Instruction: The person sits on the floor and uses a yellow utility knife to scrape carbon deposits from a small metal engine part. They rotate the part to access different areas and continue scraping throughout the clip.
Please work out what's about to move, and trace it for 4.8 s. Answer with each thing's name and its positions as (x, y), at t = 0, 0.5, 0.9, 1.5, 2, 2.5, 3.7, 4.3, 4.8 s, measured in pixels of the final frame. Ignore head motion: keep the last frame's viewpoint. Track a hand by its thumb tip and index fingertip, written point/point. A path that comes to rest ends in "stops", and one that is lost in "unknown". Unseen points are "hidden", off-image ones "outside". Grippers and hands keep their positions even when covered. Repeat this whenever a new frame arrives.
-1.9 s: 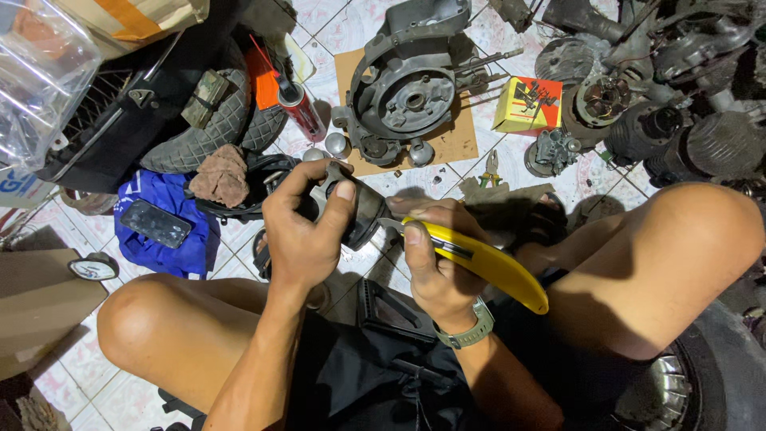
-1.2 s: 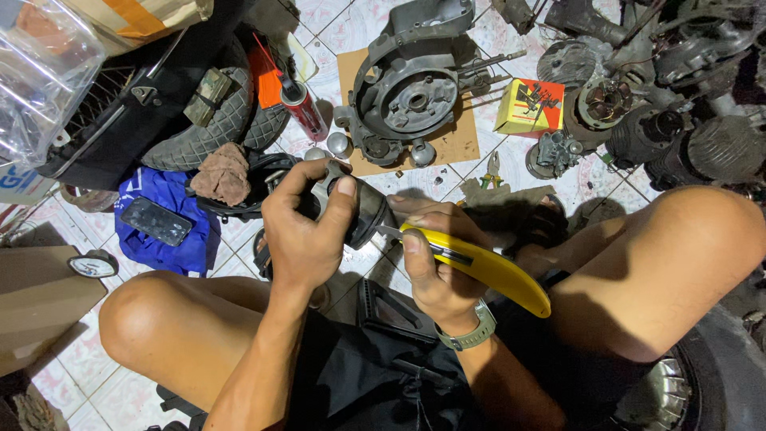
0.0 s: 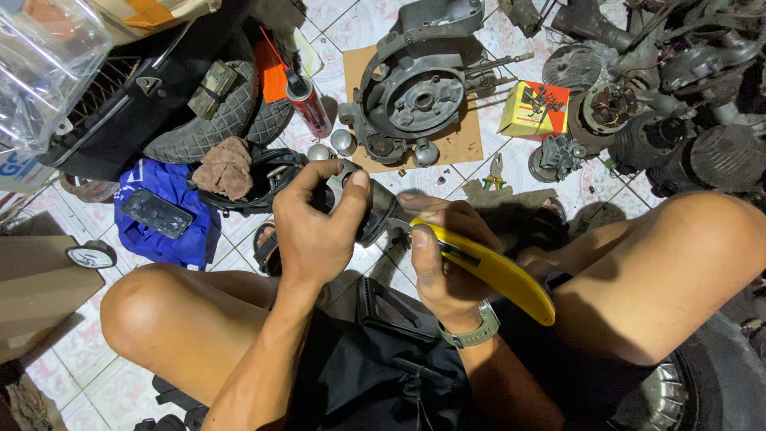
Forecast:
right hand: (420, 227)/(422, 220) (413, 232)/(417, 223) (410, 232)/(414, 223) (414, 226)/(419, 221) (441, 223)/(441, 225) (414, 226)/(416, 222) stops

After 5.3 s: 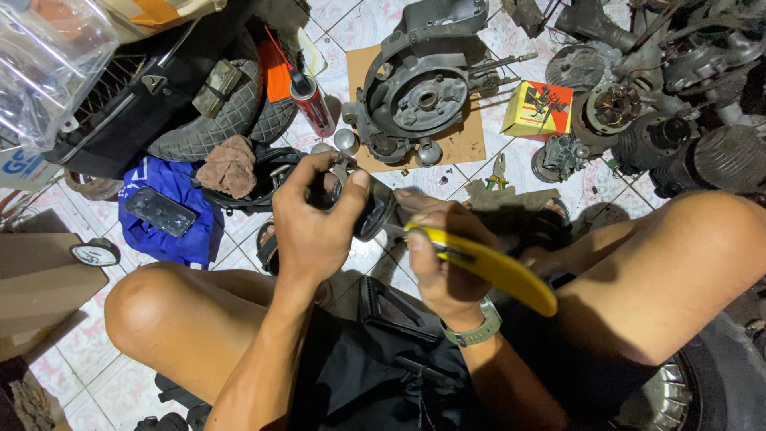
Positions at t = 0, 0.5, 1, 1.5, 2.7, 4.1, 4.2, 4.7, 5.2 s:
dark metal piston: (363, 200) (366, 200) (375, 195) (388, 201) (386, 202) stops
yellow utility knife: (482, 261) (502, 249) (517, 256) (520, 257) (517, 245) (521, 248) (517, 250) stops
left hand: (359, 176)/(344, 163) (359, 177)/(354, 160) (361, 185)/(359, 165) (370, 215)/(378, 169) (379, 215)/(369, 177) (373, 216)/(364, 178) (372, 216)/(366, 177) (370, 216)/(363, 179) (367, 211)/(364, 177)
right hand: (412, 232)/(416, 224) (443, 220)/(445, 218) (450, 216)/(459, 211) (452, 214)/(462, 206) (443, 205)/(449, 196) (448, 212)/(453, 208) (434, 212)/(441, 209) stops

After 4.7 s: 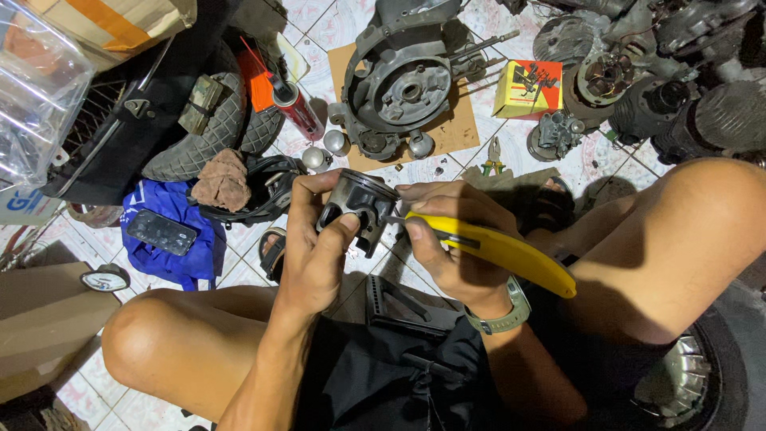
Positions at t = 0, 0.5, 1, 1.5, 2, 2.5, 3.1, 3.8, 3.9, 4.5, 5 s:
right hand: (404, 215)/(412, 210) (403, 217)/(413, 207) (409, 216)/(416, 207) (411, 208)/(419, 203) stops

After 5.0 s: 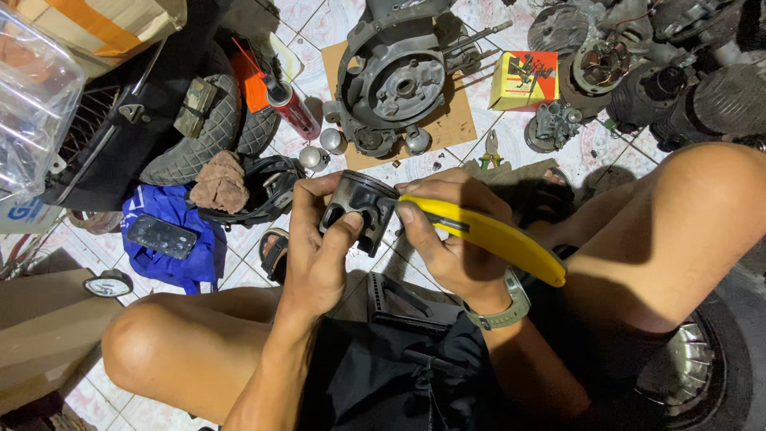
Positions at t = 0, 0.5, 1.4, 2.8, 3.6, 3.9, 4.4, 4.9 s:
left hand: (354, 217)/(344, 186) (350, 219)/(348, 187) (351, 218)/(349, 186) (365, 208)/(350, 190) (363, 205)/(351, 195) (363, 206)/(349, 198) (361, 201)/(345, 201) (362, 200)/(347, 205)

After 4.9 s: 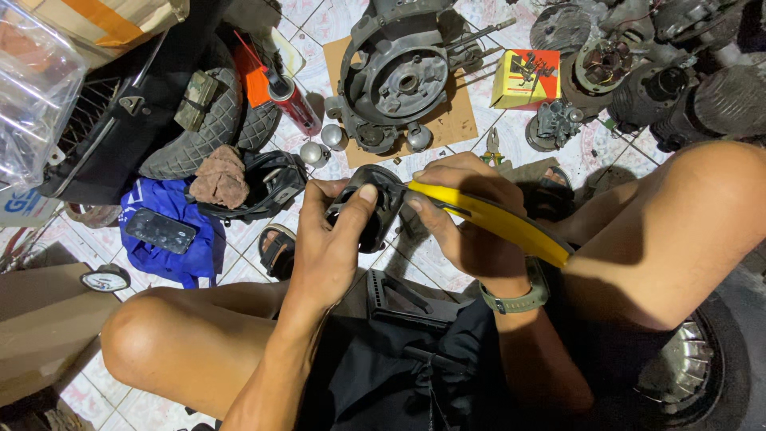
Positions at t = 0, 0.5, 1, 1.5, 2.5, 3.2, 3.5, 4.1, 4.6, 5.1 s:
dark metal piston: (366, 207) (367, 209) (373, 211) (368, 191) stops
yellow utility knife: (491, 215) (491, 212) (498, 198) (499, 198) (495, 210) (494, 210) (497, 211) (492, 216) (493, 213) (498, 217)
left hand: (368, 192)/(352, 198) (369, 193)/(353, 200) (377, 190)/(364, 199) (367, 190)/(360, 169) (352, 182)/(379, 198) stops

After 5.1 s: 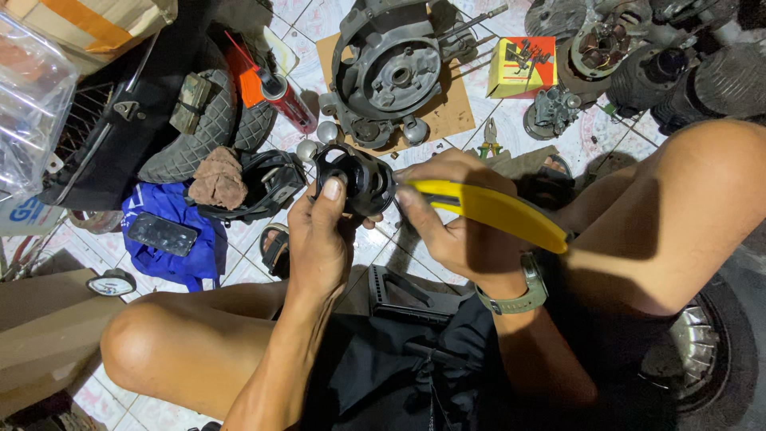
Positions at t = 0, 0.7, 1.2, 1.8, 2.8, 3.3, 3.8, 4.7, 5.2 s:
yellow utility knife: (485, 206) (509, 187) (525, 206) (488, 218) (487, 225) (484, 227) (484, 228) (477, 238) (479, 238)
left hand: (336, 182)/(364, 190) (321, 181)/(359, 184) (327, 193)/(372, 161) (349, 188)/(387, 174) (347, 195)/(365, 149) (347, 195)/(362, 147) (345, 193)/(367, 149) (340, 201)/(355, 146) (340, 198)/(349, 148)
right hand: (400, 189)/(404, 175) (424, 191)/(420, 175) (430, 204)/(432, 186) (403, 200)/(413, 178) (402, 199)/(407, 183) (400, 205)/(406, 185) (401, 213)/(405, 189) (395, 214)/(401, 194) (395, 203)/(406, 188)

